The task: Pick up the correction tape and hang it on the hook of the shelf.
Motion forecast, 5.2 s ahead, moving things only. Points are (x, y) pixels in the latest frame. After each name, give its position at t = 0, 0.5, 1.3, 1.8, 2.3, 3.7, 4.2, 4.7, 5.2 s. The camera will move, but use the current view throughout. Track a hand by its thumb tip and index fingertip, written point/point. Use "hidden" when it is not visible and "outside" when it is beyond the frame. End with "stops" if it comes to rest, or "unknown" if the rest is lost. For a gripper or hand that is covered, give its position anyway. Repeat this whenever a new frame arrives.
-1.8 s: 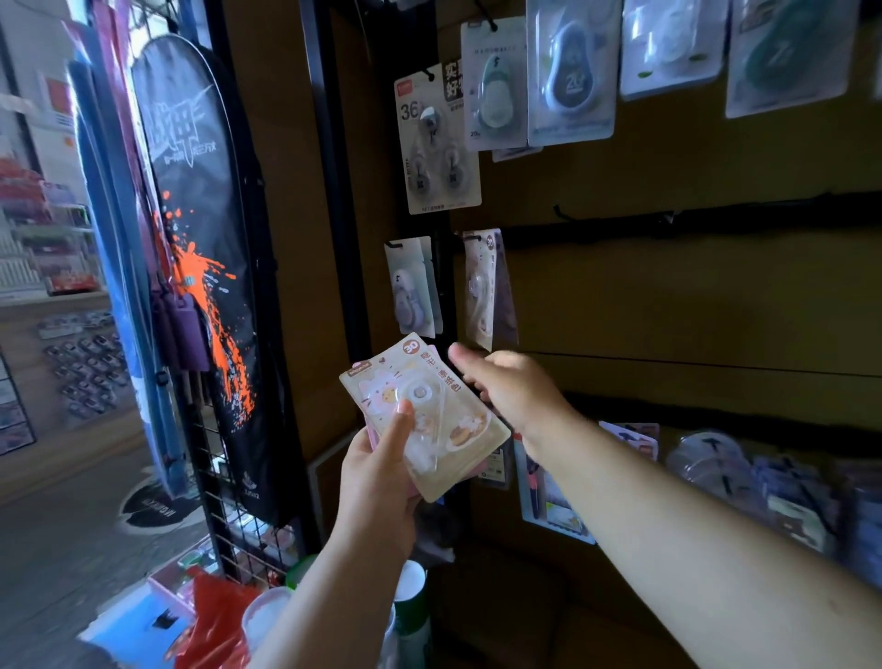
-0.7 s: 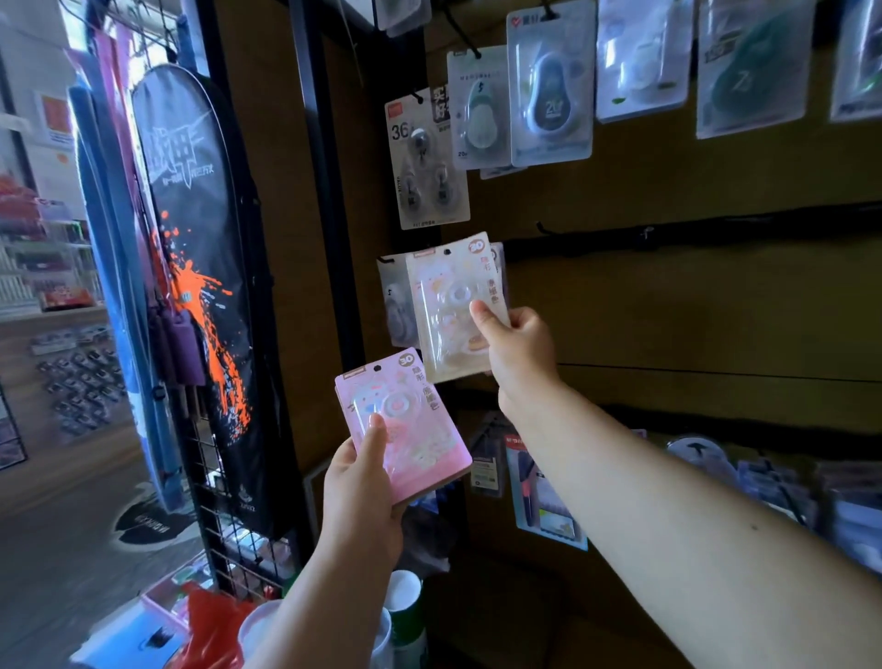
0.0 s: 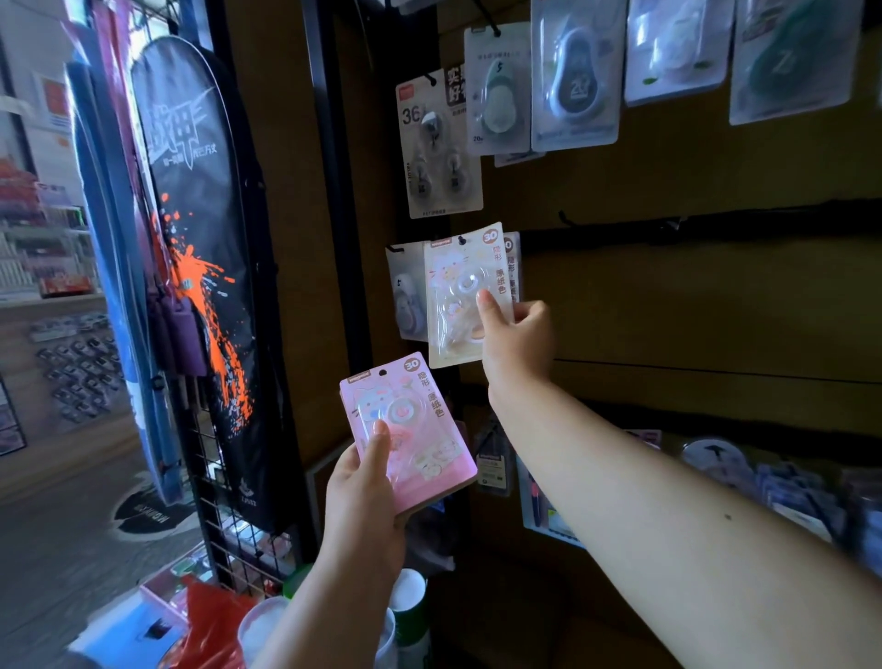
beige cartoon correction tape pack: (469, 294) (484, 293) (503, 243) (503, 243) (503, 243) hidden hidden hidden hidden
pink cartoon correction tape pack: (409, 432) (417, 427) (471, 420) (496, 326) (461, 294) (504, 278) stops
beige cartoon correction tape pack: hidden hidden (369, 389) (408, 420) (408, 430) (443, 393) (455, 302) (463, 296) (475, 295)
left hand: (387, 419)/(407, 422) (393, 416)/(409, 417) (409, 400)/(426, 406) (390, 412)/(403, 415) (388, 420)/(404, 421) (419, 396)/(438, 407) (405, 425)/(414, 437) (422, 464)/(427, 473) (421, 473)/(426, 481)
right hand: (483, 286)/(503, 310) (497, 292)/(513, 314) (445, 403)/(453, 405) (477, 321)/(493, 318) (449, 285)/(470, 289) (442, 391)/(446, 385) (455, 293)/(458, 292) (460, 286)/(471, 295) (473, 290)/(495, 311)

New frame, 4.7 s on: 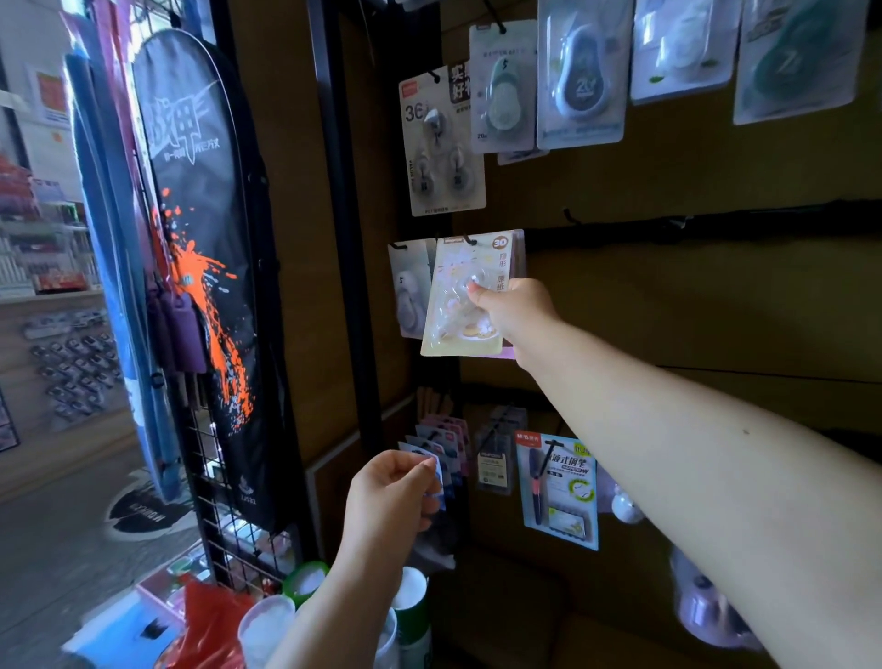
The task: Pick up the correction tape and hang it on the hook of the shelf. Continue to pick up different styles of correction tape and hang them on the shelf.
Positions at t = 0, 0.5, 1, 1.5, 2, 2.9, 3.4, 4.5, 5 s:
left hand: (426, 462)/(432, 471) (426, 471)/(430, 478) (446, 497)/(452, 507) (524, 611)/(534, 627) outside outside outside outside outside
right hand: (465, 284)/(475, 293) (477, 288)/(498, 309) (510, 373)/(513, 411) (594, 568)/(602, 613) outside outside outside outside outside

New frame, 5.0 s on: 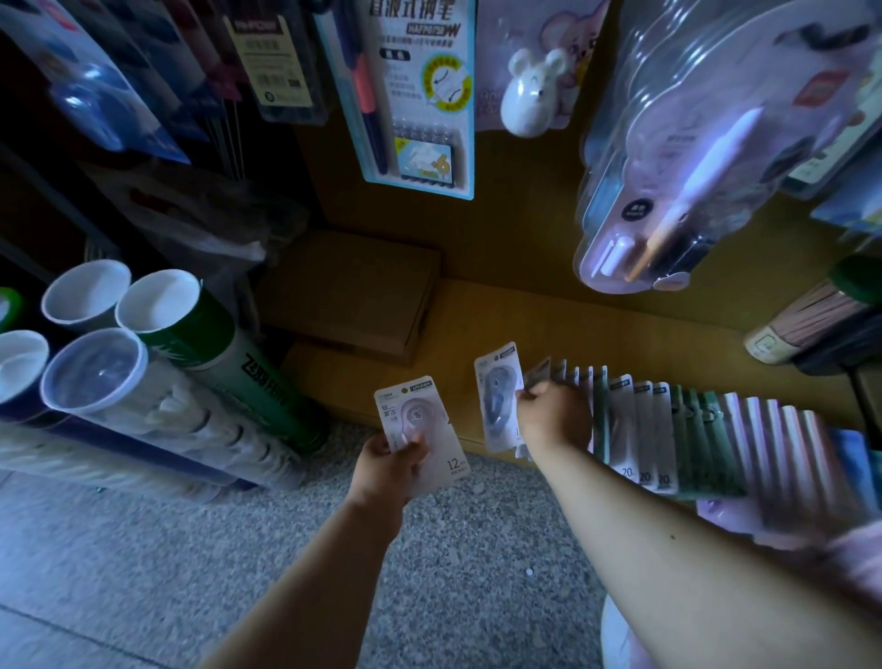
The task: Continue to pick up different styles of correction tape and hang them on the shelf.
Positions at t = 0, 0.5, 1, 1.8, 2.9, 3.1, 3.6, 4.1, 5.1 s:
pink 12m correction tape pack: (422, 433) (409, 405) (411, 415) (362, 392) (231, 332) (93, 308) hidden hidden hidden
blue 12m correction tape pack: (500, 397) (459, 419) (460, 428) (420, 406) (239, 343) hidden hidden hidden hidden
yellow 12m correction tape pack: (539, 372) (539, 372) (537, 406) (490, 358) (505, 473) hidden hidden hidden hidden
left hand: (424, 436)/(422, 435) (422, 413)/(427, 416) (443, 426)/(436, 429) (406, 394)/(385, 398) (372, 383)/(369, 311) (256, 346)/(351, 266) unknown
right hand: (519, 384)/(528, 391) (478, 417)/(492, 429) (547, 409)/(549, 423) (510, 360)/(512, 368) (428, 369)/(451, 334) (444, 321)/(460, 258) unknown

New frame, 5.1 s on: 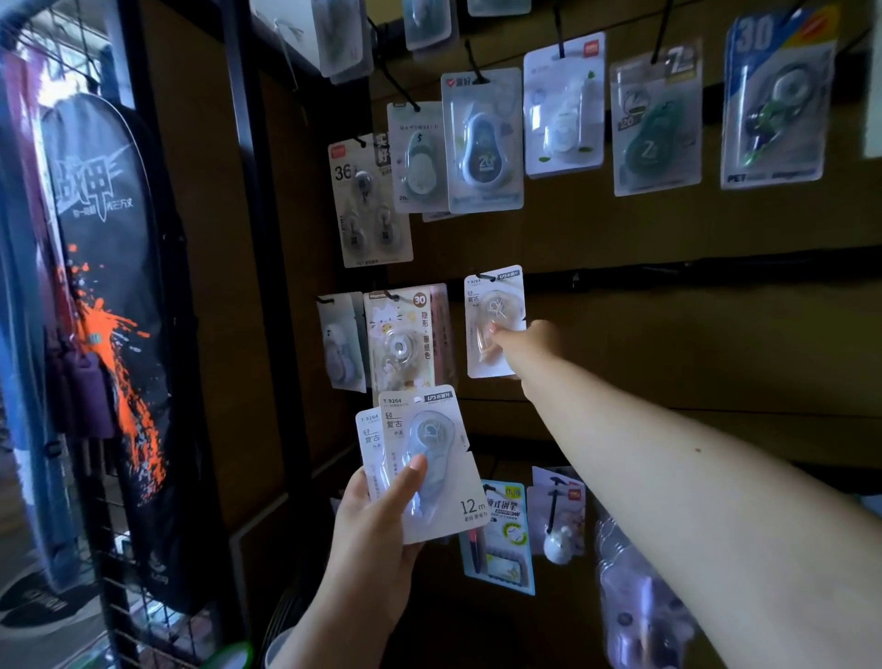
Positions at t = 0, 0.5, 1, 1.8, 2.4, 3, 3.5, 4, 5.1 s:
pink 12m correction tape pack: (369, 444) (383, 449) (421, 471) (424, 467) (435, 464) (473, 377) (473, 323) (488, 325) (501, 332)
blue 12m correction tape pack: (430, 462) (451, 467) (483, 398) (489, 324) (497, 324) (516, 291) (516, 291) hidden hidden
left hand: (425, 462)/(423, 441) (443, 461)/(437, 440) (426, 454)/(433, 441) (419, 451)/(422, 440) (420, 461)/(430, 447) (421, 447)/(435, 442) (413, 469)/(425, 466) (427, 509)/(430, 507) (480, 657)/(475, 653)
right hand: (486, 323)/(506, 335) (436, 438)/(445, 456) (466, 387)/(477, 392) (475, 309)/(502, 319) (493, 331)/(529, 341) (461, 379)/(471, 387) (463, 320)/(475, 324) (476, 319)/(498, 330) (563, 620)/(589, 649)

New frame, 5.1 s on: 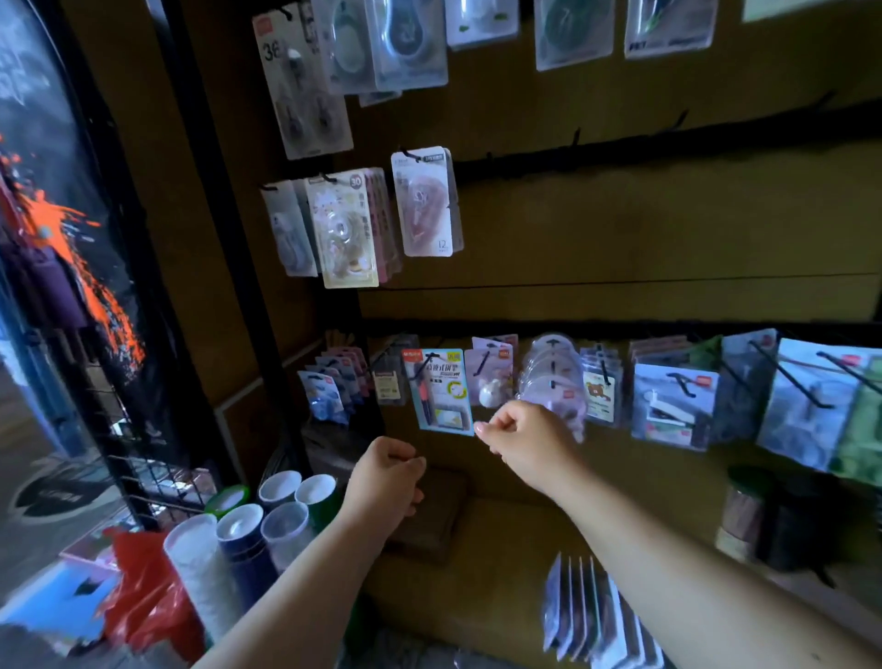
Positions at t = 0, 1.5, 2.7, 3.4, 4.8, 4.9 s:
purple correction tape pack: (553, 603) (552, 593) (492, 608) (459, 602) hidden hidden
pale lavender correction tape pack: hidden (569, 574) (562, 601) (500, 563) (470, 597) (463, 597)
plain pink correction tape pack: hidden (575, 566) (575, 566) (575, 566) (518, 552) (505, 554)
left hand: (416, 457)/(412, 453) (497, 608)/(502, 607) (490, 615)/(488, 618) (460, 600)/(460, 602) (469, 591)/(469, 595) (466, 589)/(467, 592)
right hand: (473, 422)/(492, 440) (560, 595)/(571, 615) (569, 599)/(575, 616) (517, 568)/(522, 574) (535, 561)/(540, 564) (523, 565)/(531, 568)

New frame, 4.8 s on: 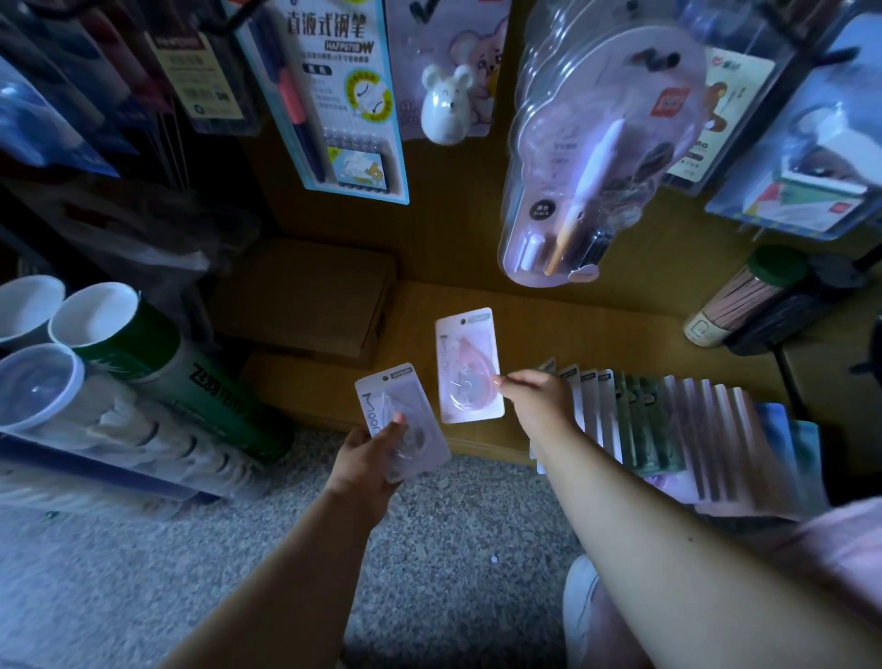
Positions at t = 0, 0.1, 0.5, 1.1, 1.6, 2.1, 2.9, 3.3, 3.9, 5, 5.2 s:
plain pink correction tape pack: (469, 366) (452, 372) (421, 406) (429, 412) (416, 417) (375, 405) (355, 391) (340, 366) (249, 56) hidden hidden
mint green correction tape pack: (547, 367) (547, 367) (547, 367) (543, 406) (519, 380) (444, 394) (472, 477) (564, 481) hidden hidden hidden
left hand: (402, 417)/(402, 414) (398, 416)/(398, 411) (415, 399)/(414, 395) (443, 414)/(436, 400) (425, 416)/(418, 410) (414, 406)/(406, 399) (414, 409)/(431, 381) (424, 416)/(454, 335) unknown
right hand: (490, 376)/(497, 380) (475, 384)/(486, 388) (450, 413)/(472, 418) (557, 399)/(566, 416) (539, 384)/(540, 401) (475, 385)/(480, 398) (452, 406)/(450, 383) (486, 361)/(477, 329) unknown

